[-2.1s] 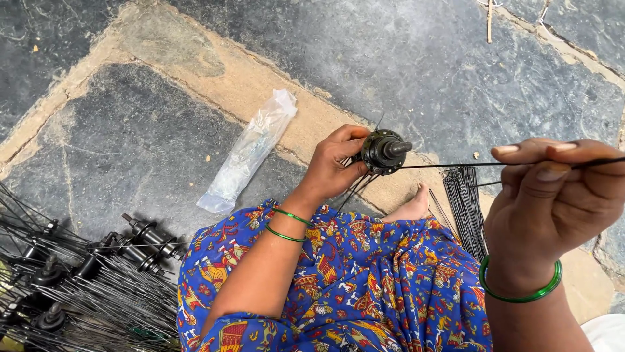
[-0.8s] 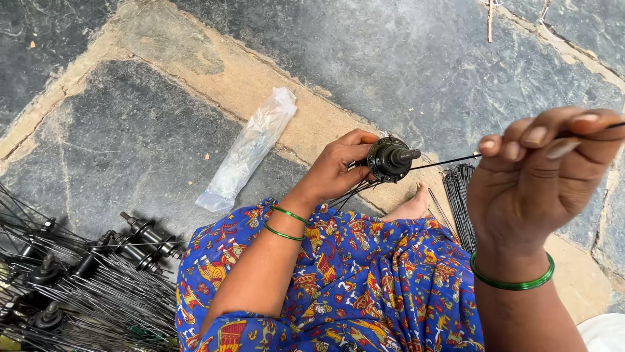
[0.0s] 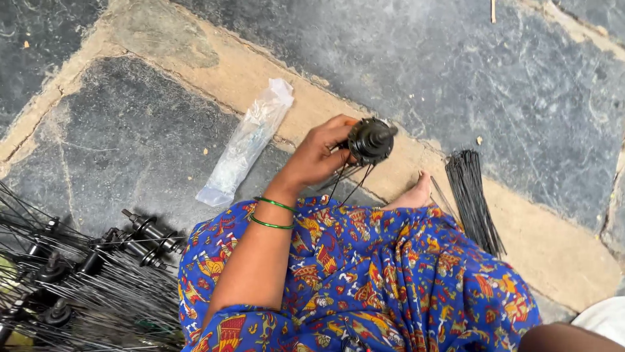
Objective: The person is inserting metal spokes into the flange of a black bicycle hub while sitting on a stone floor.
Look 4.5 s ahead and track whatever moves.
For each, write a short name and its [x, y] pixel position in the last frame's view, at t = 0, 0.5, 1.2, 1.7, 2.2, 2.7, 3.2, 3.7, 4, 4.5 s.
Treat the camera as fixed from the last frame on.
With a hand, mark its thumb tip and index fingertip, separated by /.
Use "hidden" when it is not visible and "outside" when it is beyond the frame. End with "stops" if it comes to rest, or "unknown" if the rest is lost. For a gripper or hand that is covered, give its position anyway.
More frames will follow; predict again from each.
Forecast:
black bicycle hub with spokes: [369, 141] [372, 142] [368, 152] [363, 157] [375, 159] [376, 155] [384, 159] [401, 132] [425, 125] [439, 124]
single black spoke: hidden hidden hidden hidden [538, 182] [526, 182] [525, 160] hidden hidden hidden
left hand: [351, 156]/[365, 139] [351, 153]/[361, 126] [349, 161]/[362, 137] [341, 164]/[356, 141] [356, 167]/[369, 144] [356, 164]/[369, 139] [362, 166]/[376, 143] [386, 149]/[390, 117] [415, 151]/[417, 110] [435, 157]/[436, 112]
right hand: [542, 170]/[557, 133] [480, 208]/[486, 197] [523, 176]/[530, 172] [475, 213]/[481, 213] [603, 183]/[599, 180] [595, 196]/[588, 197] [465, 165]/[472, 151] [407, 186]/[434, 107] [404, 173]/[406, 122] [421, 160]/[429, 127]

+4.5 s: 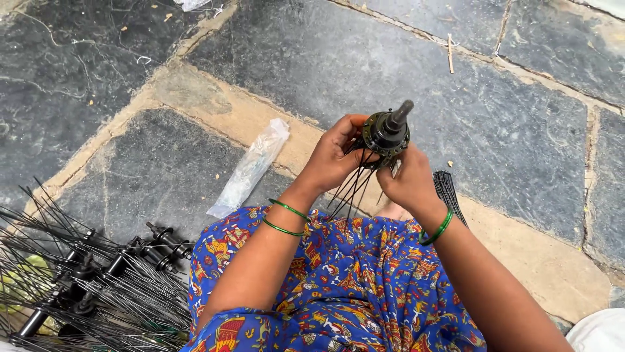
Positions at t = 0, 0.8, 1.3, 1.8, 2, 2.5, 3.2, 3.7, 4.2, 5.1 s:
black bicycle hub with spokes: [384, 136] [392, 130] [387, 130] [369, 122] [360, 135] [350, 181] [352, 195] hidden hidden [348, 103]
left hand: [377, 155]/[375, 124] [382, 152]/[381, 121] [377, 154]/[376, 122] [328, 129]/[334, 118] [376, 204]/[417, 235] [269, 151]/[335, 136] [269, 135]/[282, 132] unknown
right hand: [381, 169]/[384, 143] [373, 181]/[387, 136] [403, 173]/[409, 165] [434, 164]/[446, 159] [430, 166]/[446, 160] [435, 180]/[432, 170] [427, 187]/[420, 182] [393, 217]/[397, 182] [458, 156]/[454, 129] [404, 157]/[382, 149]

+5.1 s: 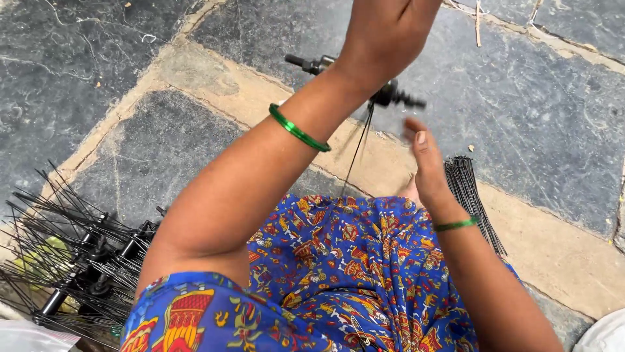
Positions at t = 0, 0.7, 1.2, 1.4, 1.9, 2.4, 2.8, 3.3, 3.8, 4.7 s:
black bicycle hub with spokes: [356, 81] [375, 144] [330, 97] [311, 119] [319, 129] [323, 130] [313, 131] [307, 130] stops
small bunch of black spokes: hidden hidden hidden hidden hidden [485, 203] [454, 224] [414, 187] [403, 168] [402, 170]
left hand: outside/[421, 12] [277, 5]/[309, 25] [170, 26]/[206, 28] [171, 97]/[198, 88] [187, 120]/[217, 107] [203, 127]/[229, 116] [197, 131]/[226, 119] [193, 135]/[225, 121] stops
right hand: [417, 138]/[394, 130] [388, 214]/[435, 163] [480, 208]/[485, 207] [462, 220]/[476, 222] [493, 220]/[498, 215] [522, 220]/[521, 219] [434, 205]/[433, 205] [412, 176]/[410, 180] [370, 164]/[365, 165] [401, 165]/[409, 158]

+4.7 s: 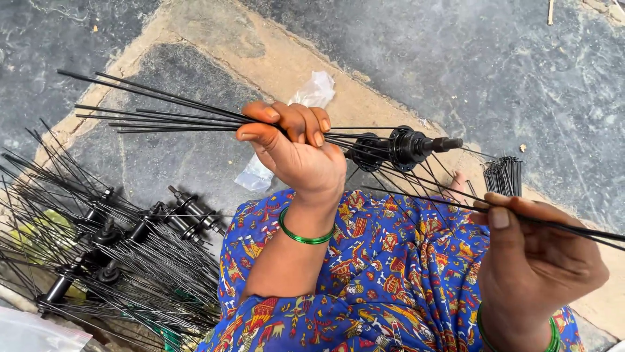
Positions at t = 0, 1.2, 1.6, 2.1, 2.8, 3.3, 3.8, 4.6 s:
black bicycle hub with spokes: [391, 150] [389, 147] [387, 148] [387, 149] [389, 151] [392, 156] [395, 165] [396, 164]
small bunch of black spokes: [508, 214] [509, 228] [507, 225] [504, 235] [489, 199] [542, 224] [510, 196] hidden
left hand: [238, 137]/[277, 116] [218, 120]/[256, 101] [220, 121]/[259, 101] [224, 119]/[262, 101] [228, 116]/[266, 100] [234, 113]/[275, 102] [251, 122]/[293, 110] [243, 107]/[285, 98]
right hand: [508, 207]/[522, 200] [508, 223]/[519, 234] [490, 212]/[499, 210] [465, 211]/[474, 207] [431, 193]/[430, 186] [508, 209]/[513, 199] [468, 165]/[475, 169] [580, 140]/[616, 120]

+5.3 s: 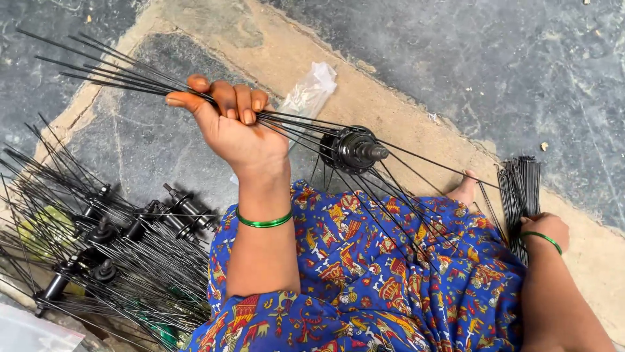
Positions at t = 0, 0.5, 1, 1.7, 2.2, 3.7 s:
black bicycle hub with spokes: [350, 150] [343, 154] [339, 164] [328, 160] [332, 144] [335, 146]
small bunch of black spokes: hidden hidden [519, 180] [492, 145] [573, 260] [484, 207]
left hand: [165, 104]/[206, 86] [175, 82]/[214, 70] [183, 73]/[222, 69] [175, 82]/[216, 72] [162, 94]/[204, 80] [163, 103]/[206, 86]

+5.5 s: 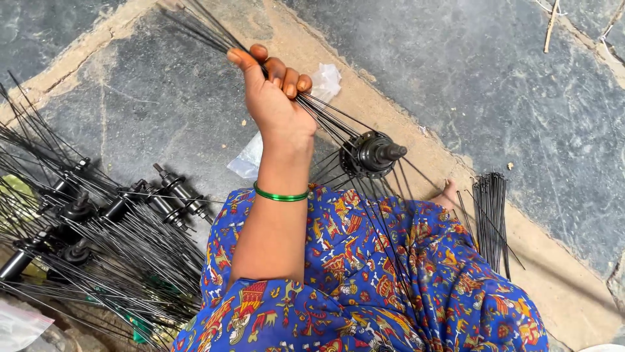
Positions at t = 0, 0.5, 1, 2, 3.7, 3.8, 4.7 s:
black bicycle hub with spokes: [368, 155] [362, 160] [362, 163] [354, 176] [392, 165] [395, 167] [386, 172]
small bunch of black spokes: hidden [518, 193] [514, 192] [504, 216] hidden [549, 219] [507, 203]
left hand: [225, 57]/[262, 58] [233, 44]/[270, 52] [234, 44]/[271, 52] [245, 37]/[280, 47] [262, 95]/[311, 89] [265, 97]/[313, 91] [284, 94]/[333, 90]

